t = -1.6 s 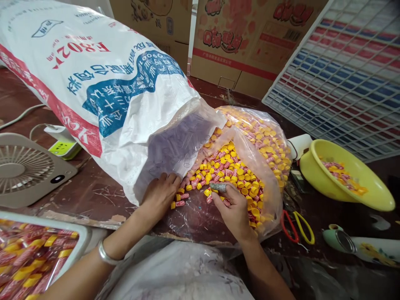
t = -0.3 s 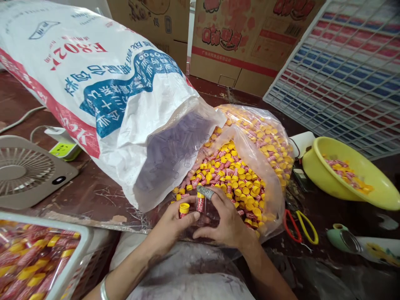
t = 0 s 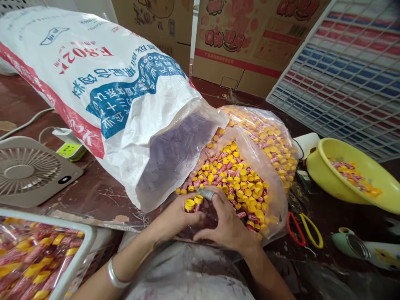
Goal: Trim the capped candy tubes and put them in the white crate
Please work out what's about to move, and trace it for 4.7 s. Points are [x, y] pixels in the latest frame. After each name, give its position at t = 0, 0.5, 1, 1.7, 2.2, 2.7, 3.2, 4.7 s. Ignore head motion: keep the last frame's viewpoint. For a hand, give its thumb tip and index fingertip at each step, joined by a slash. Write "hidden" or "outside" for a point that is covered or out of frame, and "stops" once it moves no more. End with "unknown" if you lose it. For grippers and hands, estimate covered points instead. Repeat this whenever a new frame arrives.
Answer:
yellow-capped candy tube: [189, 205] [184, 201] [179, 198] [155, 223] hidden hidden hidden hidden
yellow-capped candy tube: [198, 202] [195, 198] [191, 195] [168, 214] hidden hidden hidden hidden
yellow-capped candy tube: hidden hidden [205, 192] [179, 217] hidden hidden hidden hidden
yellow-capped candy tube: hidden hidden hidden hidden hidden hidden [210, 197] [201, 187]
left hand: [203, 212]/[206, 203] [177, 177]/[180, 177] [200, 200]/[195, 197] [177, 236]/[176, 219] unknown
right hand: [194, 224]/[204, 192] [210, 193]/[206, 195] [212, 191]/[211, 184] [193, 233]/[201, 190] [208, 192]/[203, 189] [204, 194]/[201, 190] [209, 198]/[208, 197] [207, 204]/[214, 180]

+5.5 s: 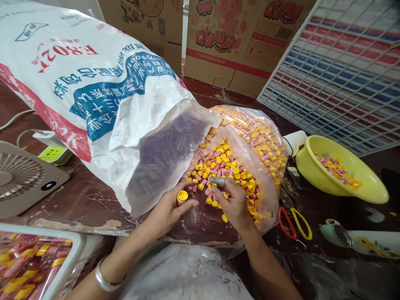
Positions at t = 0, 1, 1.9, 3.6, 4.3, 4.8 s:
yellow-capped candy tube: [182, 197] [198, 189] [189, 207] hidden hidden hidden
left hand: [197, 200]/[198, 184] [207, 193]/[211, 176] [206, 214]/[208, 206] outside [178, 169]/[180, 168] unknown
right hand: [212, 187]/[212, 187] [197, 214]/[207, 184] [221, 194]/[221, 187] [204, 178]/[210, 179] [216, 190]/[219, 190] [201, 201]/[199, 196]

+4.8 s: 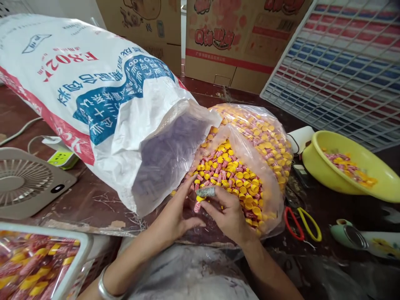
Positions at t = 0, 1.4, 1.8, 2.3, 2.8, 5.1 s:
yellow-capped candy tube: [198, 204] [168, 193] [177, 222] [186, 202] hidden hidden
yellow-capped candy tube: hidden [201, 197] [196, 202] [195, 203] hidden hidden
right hand: [203, 201]/[201, 196] [208, 199]/[209, 191] [207, 205]/[197, 195] [186, 223]/[200, 190] [226, 186]/[226, 184] [211, 197]/[208, 197]

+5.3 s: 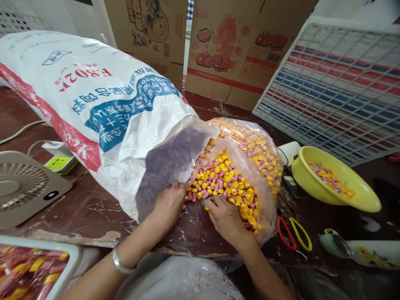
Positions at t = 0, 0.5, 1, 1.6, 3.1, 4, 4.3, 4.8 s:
yellow-capped candy tube: hidden hidden [200, 217] [198, 207] [176, 207] hidden hidden [174, 208]
yellow-capped candy tube: hidden hidden hidden hidden [208, 206] hidden hidden [185, 204]
left hand: [179, 202]/[181, 194] [187, 213]/[183, 208] [202, 225]/[200, 218] [208, 212]/[206, 205] [195, 210]/[193, 205] [183, 202]/[189, 199] [170, 195]/[174, 197] [193, 212]/[194, 207]
right hand: [212, 209]/[206, 209] [214, 206]/[210, 208] [207, 208]/[207, 215] [190, 229]/[198, 203] [214, 201]/[212, 201] [210, 207]/[214, 193] [212, 195]/[207, 195] [209, 198]/[210, 198]

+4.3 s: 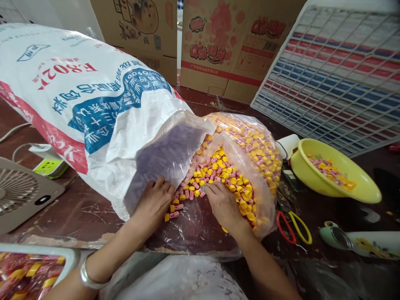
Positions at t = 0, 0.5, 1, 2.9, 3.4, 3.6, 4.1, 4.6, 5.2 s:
yellow-capped candy tube: hidden [180, 205] [173, 200] hidden hidden hidden hidden hidden hidden
yellow-capped candy tube: hidden [201, 196] [195, 222] hidden hidden hidden hidden hidden hidden
yellow-capped candy tube: hidden hidden hidden hidden hidden hidden [203, 200] [188, 213] [187, 221]
left hand: [166, 195]/[170, 197] [189, 213]/[190, 207] [186, 200]/[186, 195] unknown
right hand: [210, 193]/[204, 193] [207, 197]/[208, 196] [195, 231]/[207, 224] [223, 183]/[217, 174] [202, 217]/[202, 220] [200, 219]/[200, 219] [209, 202]/[212, 205] [196, 213]/[195, 207] [176, 244]/[183, 218]

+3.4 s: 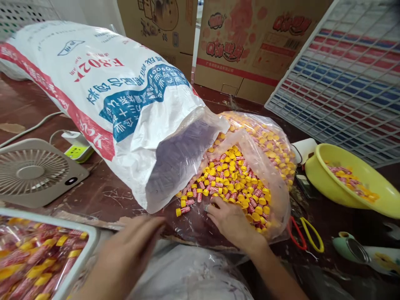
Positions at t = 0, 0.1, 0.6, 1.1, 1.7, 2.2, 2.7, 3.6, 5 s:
yellow-capped candy tube: hidden hidden [216, 194] [203, 205] [200, 213] [183, 208] [166, 204] [183, 214] [172, 216]
yellow-capped candy tube: hidden hidden hidden hidden hidden hidden [201, 200] [190, 212] [182, 212]
left hand: [159, 233]/[169, 221] [175, 204]/[186, 198] [171, 180]/[176, 176] unknown
right hand: [212, 211]/[212, 215] [209, 214]/[209, 214] [221, 197]/[224, 200] [211, 205]/[210, 199] [188, 233]/[196, 209] [187, 211]/[185, 212] [204, 203]/[206, 199] [186, 235]/[195, 206] [178, 237]/[191, 206]

